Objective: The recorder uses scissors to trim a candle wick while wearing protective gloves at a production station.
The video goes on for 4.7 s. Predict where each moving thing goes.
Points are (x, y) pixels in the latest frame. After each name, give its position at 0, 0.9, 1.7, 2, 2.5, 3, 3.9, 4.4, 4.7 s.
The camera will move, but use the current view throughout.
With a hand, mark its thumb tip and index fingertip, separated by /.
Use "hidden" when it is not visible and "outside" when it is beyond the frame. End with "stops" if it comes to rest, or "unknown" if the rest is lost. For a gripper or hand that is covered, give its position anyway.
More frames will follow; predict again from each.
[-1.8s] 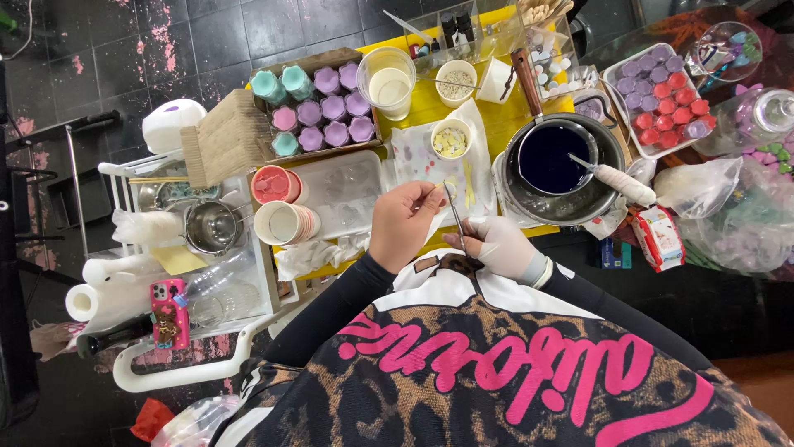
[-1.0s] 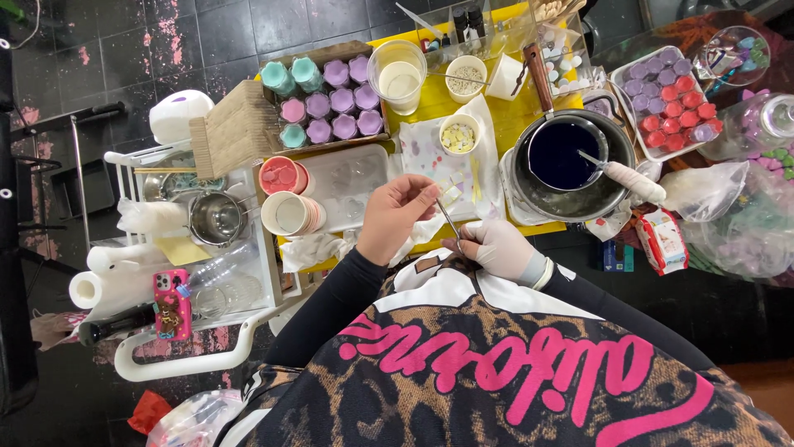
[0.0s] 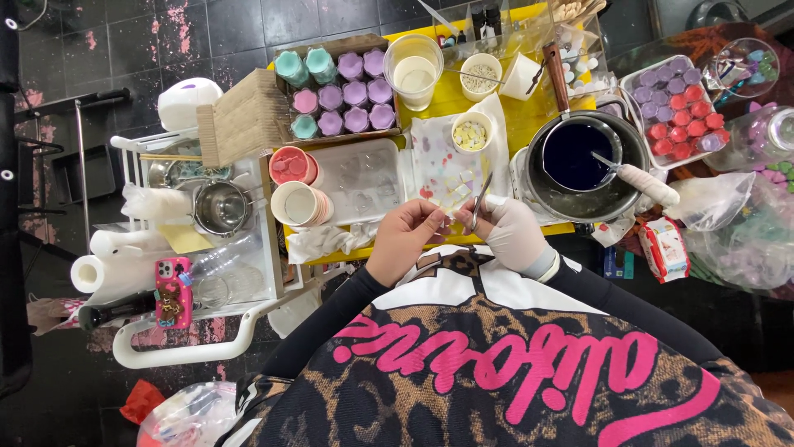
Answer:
small metal scissors: (479, 202) (480, 204) (462, 226) (462, 224) (465, 224) (465, 222) (466, 185) (468, 184) (466, 192)
pale yellow sticker strip: (455, 199) (458, 199) (452, 185) (455, 186) (459, 186) (459, 185) (466, 149) (467, 140) (449, 138)
left hand: (439, 214)/(443, 219) (447, 217)/(445, 219) (443, 187)/(441, 197) (447, 189)/(444, 198) (449, 189)/(449, 195) (450, 189)/(452, 193) (464, 149)/(457, 152) (464, 139)/(457, 141) (444, 138)/(453, 133)
right hand: (460, 216)/(460, 219) (461, 217)/(463, 222) (450, 249)/(461, 252) (451, 246)/(462, 248) (452, 245)/(463, 249) (453, 243)/(459, 247) (460, 186)/(464, 207) (459, 192)/(466, 213) (458, 202)/(467, 227)

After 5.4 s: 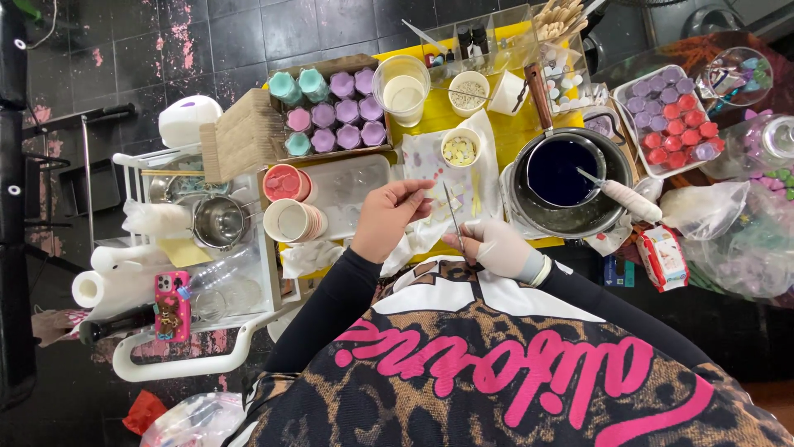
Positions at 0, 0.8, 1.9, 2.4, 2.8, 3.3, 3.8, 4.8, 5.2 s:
small metal scissors: (455, 223) (460, 228) (461, 230) (461, 225) (463, 222) (462, 205) (462, 188) (468, 212) (469, 215)
pale yellow sticker strip: (433, 190) (453, 188) (455, 191) (458, 183) (459, 181) (457, 166) (463, 150) hidden hidden
left hand: (421, 193)/(431, 185) (444, 190)/(440, 158) (448, 189)/(444, 159) (448, 186)/(443, 157) (450, 183)/(446, 155) (454, 166)/(445, 137) (457, 148)/(456, 126) (445, 207)/(441, 189) (441, 198)/(436, 190)
right hand: (446, 240)/(462, 256) (450, 249)/(458, 258) (448, 247)/(449, 254) (450, 241)/(456, 254) (454, 238)/(458, 250) (458, 221)/(451, 232) (458, 200)/(449, 201) (461, 228)/(468, 251) (461, 234)/(470, 257)

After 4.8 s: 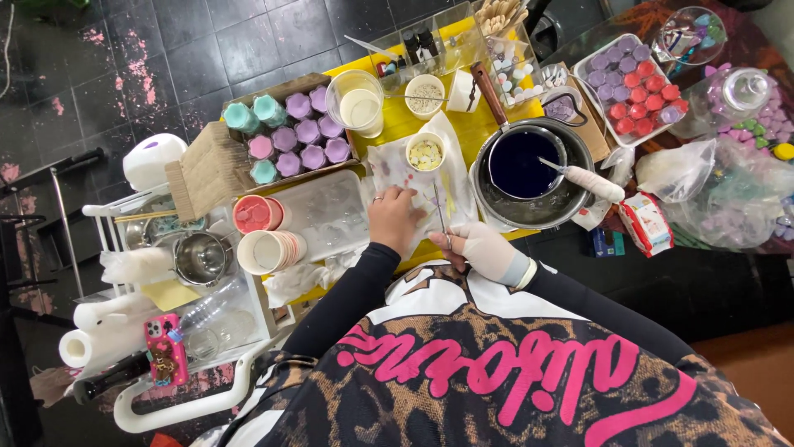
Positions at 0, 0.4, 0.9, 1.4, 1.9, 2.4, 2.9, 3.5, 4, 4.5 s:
small metal scissors: (442, 219) (443, 221) (435, 229) (431, 238) (435, 237) (436, 237) (436, 236) (436, 234) (438, 234) (433, 238)
pale yellow sticker strip: hidden (416, 199) (399, 191) (409, 198) (421, 203) (422, 203) (421, 203) (420, 203) (423, 208) (419, 214)
left hand: (421, 213)/(414, 196) (417, 204)/(410, 197) (394, 197)/(396, 178) (399, 207)/(385, 174) (406, 209)/(377, 168) (409, 209)/(376, 165) (407, 209)/(376, 166) (406, 209)/(376, 165) (411, 217)/(385, 169) (413, 219)/(394, 166)
right hand: (436, 236)/(447, 258) (438, 241)/(449, 263) (428, 251)/(435, 256) (424, 265)/(438, 267) (426, 264)/(440, 266) (427, 264)/(442, 266) (430, 262)/(433, 264) (435, 257)/(430, 258) (439, 261)/(443, 265) (443, 260)/(441, 266)

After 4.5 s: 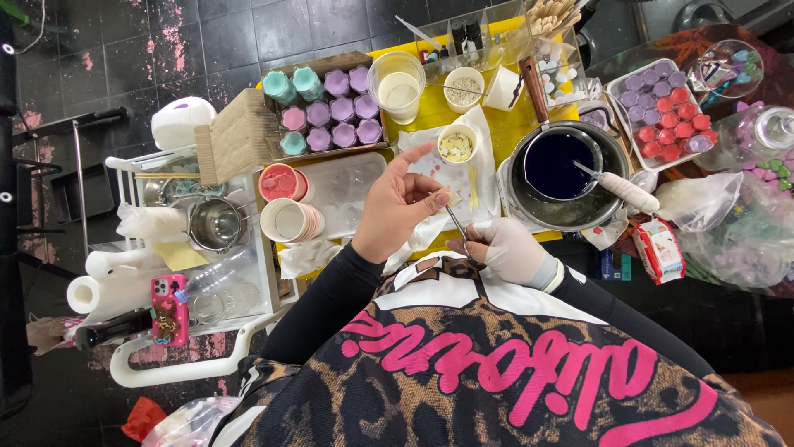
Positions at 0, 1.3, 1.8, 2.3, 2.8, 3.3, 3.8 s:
small metal scissors: (457, 225) (475, 205) (477, 207) (460, 230) (458, 229) (457, 228) (462, 207)
pale yellow sticker strip: (450, 196) (443, 207) (448, 196) (451, 194) (451, 194) (451, 193) (460, 171)
left hand: (444, 199)/(430, 146) (423, 207)/(437, 200) (434, 199)/(439, 200) (439, 198)/(443, 200) (442, 201)/(441, 203) (440, 199)/(439, 202) (450, 175)/(449, 181)
right hand: (464, 247)/(462, 254) (459, 212)/(456, 213) (460, 226)/(462, 231) (450, 258)/(467, 257) (448, 255)/(455, 257) (448, 253)/(457, 257) (453, 218)/(465, 244)

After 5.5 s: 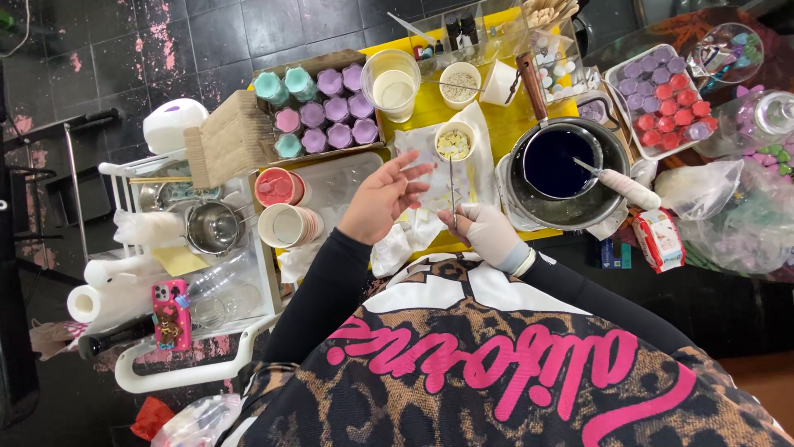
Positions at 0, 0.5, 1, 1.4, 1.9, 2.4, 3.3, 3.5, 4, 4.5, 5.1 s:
small metal scissors: (453, 199) (462, 194) (461, 203) (459, 206) (443, 227) (448, 229) (447, 227) (448, 223) (457, 191) (455, 181) (456, 199)
pale yellow sticker strip: hidden (437, 209) (437, 208) (439, 209) (430, 187) (438, 195) (441, 192) (445, 186) (456, 162) (454, 154) hidden
left hand: (405, 179)/(418, 154) (417, 214)/(424, 187) (428, 228)/(427, 201) (428, 220)/(423, 221) (418, 189)/(424, 196) (430, 198)/(431, 207) (432, 196)/(431, 202) (434, 189)/(434, 194) (451, 159)/(450, 167) (451, 153)/(447, 163) (441, 144)/(440, 142)
right hand: (443, 216)/(452, 234) (451, 207)/(435, 225) (448, 222)/(446, 229) (449, 220)/(443, 225) (436, 255)/(443, 256) (437, 257)/(451, 260) (437, 252)/(452, 260) (437, 243)/(447, 254) (450, 200)/(459, 226) (448, 186)/(457, 211) (447, 216)/(460, 241)

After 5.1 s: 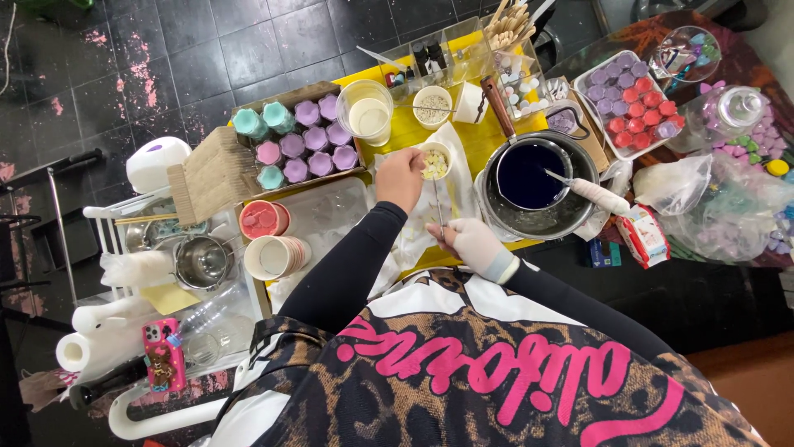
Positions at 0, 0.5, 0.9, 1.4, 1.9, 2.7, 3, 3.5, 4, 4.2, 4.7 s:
small metal scissors: (439, 211) (453, 228) (456, 235) (444, 238) (454, 224) (457, 227) (443, 251) stops
pale yellow sticker strip: hidden hidden (430, 211) (409, 213) (418, 244) (421, 226) (421, 215) (427, 220) stops
left hand: (421, 158)/(419, 156) (433, 218)/(424, 204) (432, 217)/(422, 214) (405, 221)/(406, 209) (414, 257)/(407, 203) (411, 227)/(415, 232) (411, 216)/(412, 217) (418, 223)/(416, 223) stops
right hand: (431, 228)/(446, 251) (449, 250)/(459, 272) (450, 255)/(460, 274) (439, 262)/(447, 275) (440, 246)/(445, 260) (442, 252)/(447, 257) (436, 284)/(447, 279) (434, 283)/(445, 278) stops

